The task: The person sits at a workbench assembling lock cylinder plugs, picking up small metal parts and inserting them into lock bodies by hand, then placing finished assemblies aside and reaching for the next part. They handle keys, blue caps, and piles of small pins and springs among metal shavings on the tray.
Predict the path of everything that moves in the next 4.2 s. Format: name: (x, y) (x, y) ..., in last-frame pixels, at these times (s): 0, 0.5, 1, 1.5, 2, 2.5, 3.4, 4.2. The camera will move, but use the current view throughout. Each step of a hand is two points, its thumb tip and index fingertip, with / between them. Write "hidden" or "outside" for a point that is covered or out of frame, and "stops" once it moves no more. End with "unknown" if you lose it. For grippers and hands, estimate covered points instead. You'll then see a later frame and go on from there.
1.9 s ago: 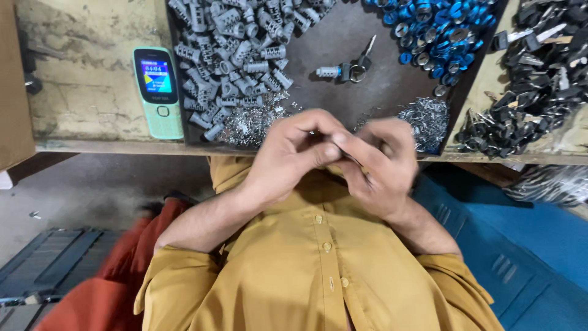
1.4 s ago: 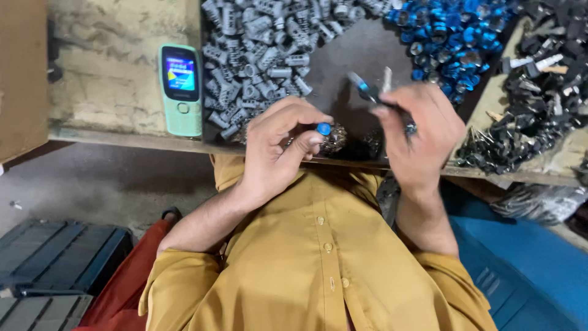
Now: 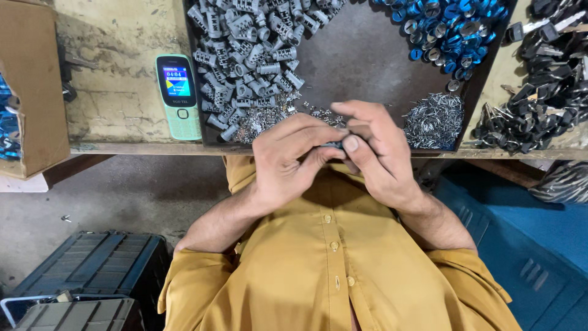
black-headed keys on a ring: (355, 143) (366, 152) (378, 163) (379, 157) (358, 161) (351, 140) hidden hidden
grey lock plug with blue cap: (334, 145) (307, 134) (353, 165) (351, 165) (342, 165) (332, 145) hidden hidden
left hand: (336, 148)/(337, 132) (317, 134)/(323, 125) (347, 161)/(357, 155) (342, 159)/(354, 160) (341, 168)/(342, 153) (323, 152)/(302, 105) (282, 128)/(280, 122) (310, 151)/(307, 144)
right hand: (348, 139)/(341, 108) (413, 140)/(420, 107) (338, 180)/(359, 150) (327, 189)/(359, 151) (357, 168)/(355, 138) (340, 150)/(333, 133) (314, 125)/(309, 116) (320, 153)/(324, 145)

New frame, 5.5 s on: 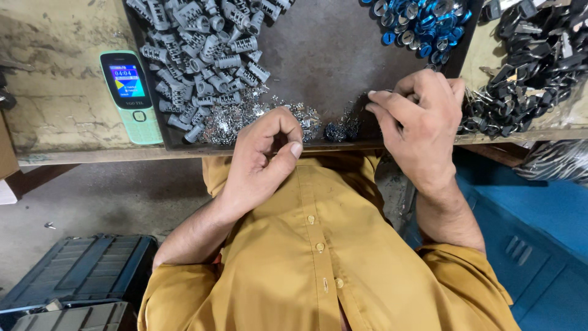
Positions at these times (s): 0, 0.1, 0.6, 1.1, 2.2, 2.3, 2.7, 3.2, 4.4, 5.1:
left hand: (298, 146)/(289, 148) (295, 146)/(288, 147) (303, 150)/(295, 146) (338, 139)/(337, 142) (336, 135)/(333, 134) (332, 135)/(329, 135) (331, 139)/(327, 140) (342, 150)/(335, 149) (347, 137)/(346, 138) (414, 139)/(408, 142)
right hand: (374, 109)/(375, 99) (374, 108)/(376, 98) (372, 91)/(379, 91) (352, 136)/(356, 133) (408, 131)/(419, 102) (409, 118)/(414, 112) (419, 120)/(424, 118) (448, 105)/(444, 112) (353, 139)/(366, 136) (409, 143)/(428, 141)

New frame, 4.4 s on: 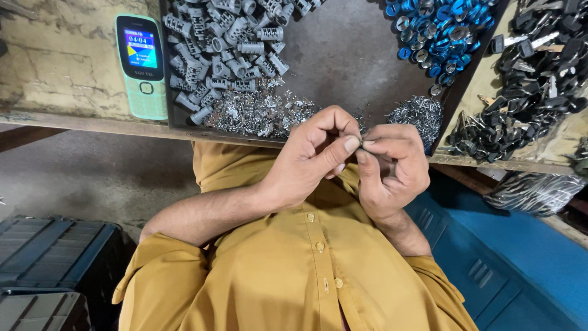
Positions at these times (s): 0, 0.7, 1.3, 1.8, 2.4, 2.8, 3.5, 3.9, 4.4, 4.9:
grey slotted lock plug: hidden hidden hidden hidden (315, 43) (329, 74) (351, 122) (346, 136) (343, 142) hidden
left hand: (355, 141)/(352, 143) (416, 153)/(409, 155) (420, 138)/(414, 143) (367, 123)/(360, 128) (311, 110)/(304, 113) (330, 123)/(322, 122) (332, 128)/(327, 130) (334, 134)/(324, 133) (336, 138)/(318, 136) (328, 150)/(338, 141)
right hand: (359, 145)/(371, 143) (409, 156)/(426, 157) (419, 143)/(433, 146) (401, 90)/(418, 79) (334, 51)/(326, 31) (334, 107)/(341, 84) (355, 125)/(367, 108) (345, 134)/(354, 123) (343, 141)/(354, 132) (333, 136)/(353, 134)

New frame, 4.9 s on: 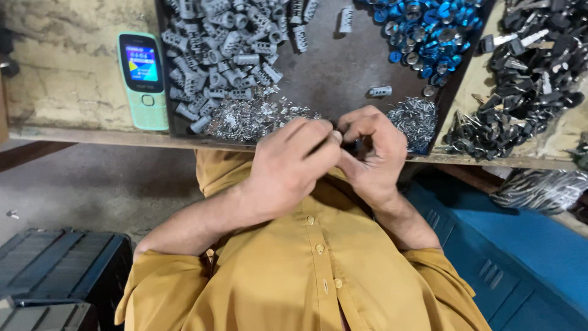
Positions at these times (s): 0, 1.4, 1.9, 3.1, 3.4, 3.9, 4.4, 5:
grey slotted lock plug: hidden (328, 143) (326, 143) (333, 135) (327, 141) (321, 153) hidden hidden
round blue cap: hidden (339, 136) (331, 142) (339, 136) (332, 142) (330, 154) hidden hidden
black-headed keys on a ring: (494, 42) (494, 42) (494, 42) (382, 151) (351, 156) (347, 151) hidden hidden
left hand: (324, 154)/(334, 145) (330, 152)/(325, 145) (331, 145)/(323, 131) (335, 140)/(341, 127) (335, 144)/(337, 129) (332, 168)/(333, 138) (273, 112)/(264, 103) (265, 107)/(260, 102)
right hand: (329, 140)/(349, 138) (342, 145)/(347, 127) (336, 158)/(337, 135) (385, 156)/(396, 141) (353, 157)/(353, 147) (341, 158)/(342, 123) (296, 122)/(282, 105) (297, 112)/(285, 102)

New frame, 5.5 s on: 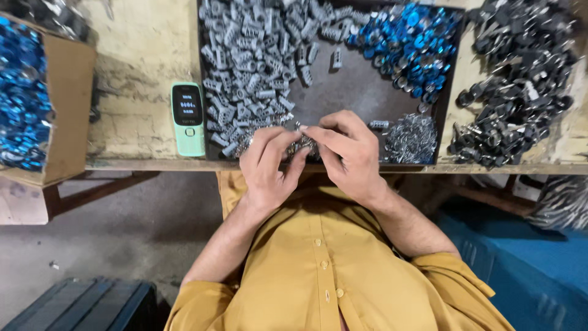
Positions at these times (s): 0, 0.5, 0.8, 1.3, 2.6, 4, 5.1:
grey slotted lock plug: (379, 124) (379, 124) (379, 124) (381, 122) (338, 73) stops
left hand: (304, 148)/(294, 134) (324, 176)/(315, 176) (324, 183)/(322, 180) (317, 161)/(311, 159) (341, 165)/(337, 167) (343, 160)/(343, 161) (344, 162)/(338, 160)
right hand: (319, 138)/(309, 127) (328, 175)/(332, 172) (329, 179)/(335, 175) (383, 129)/(388, 115) (361, 164)/(366, 160) (355, 164)/(360, 154) (353, 163)/(356, 153)

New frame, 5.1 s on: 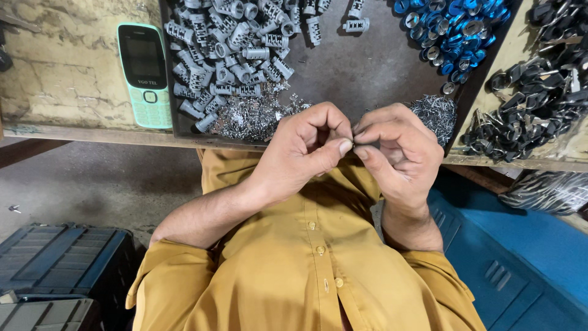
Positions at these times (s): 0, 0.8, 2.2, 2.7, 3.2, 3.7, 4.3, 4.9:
grey slotted lock plug: (356, 26) (356, 26) (356, 26) (356, 26) (356, 26) (356, 26) (356, 26) (332, 73)
left hand: (348, 146)/(341, 143) (352, 149)/(350, 152) (336, 150)/(334, 146) (339, 152)/(332, 151) (360, 149)/(358, 154) (359, 149)/(359, 151) (357, 144)/(354, 145) (313, 122)/(308, 126)
right hand: (358, 148)/(363, 136) (364, 159)/(369, 146) (436, 142)/(442, 137) (451, 125)/(454, 136) (367, 152)/(380, 150) (366, 151)/(379, 151) (362, 140)/(383, 131) (348, 79)/(331, 51)

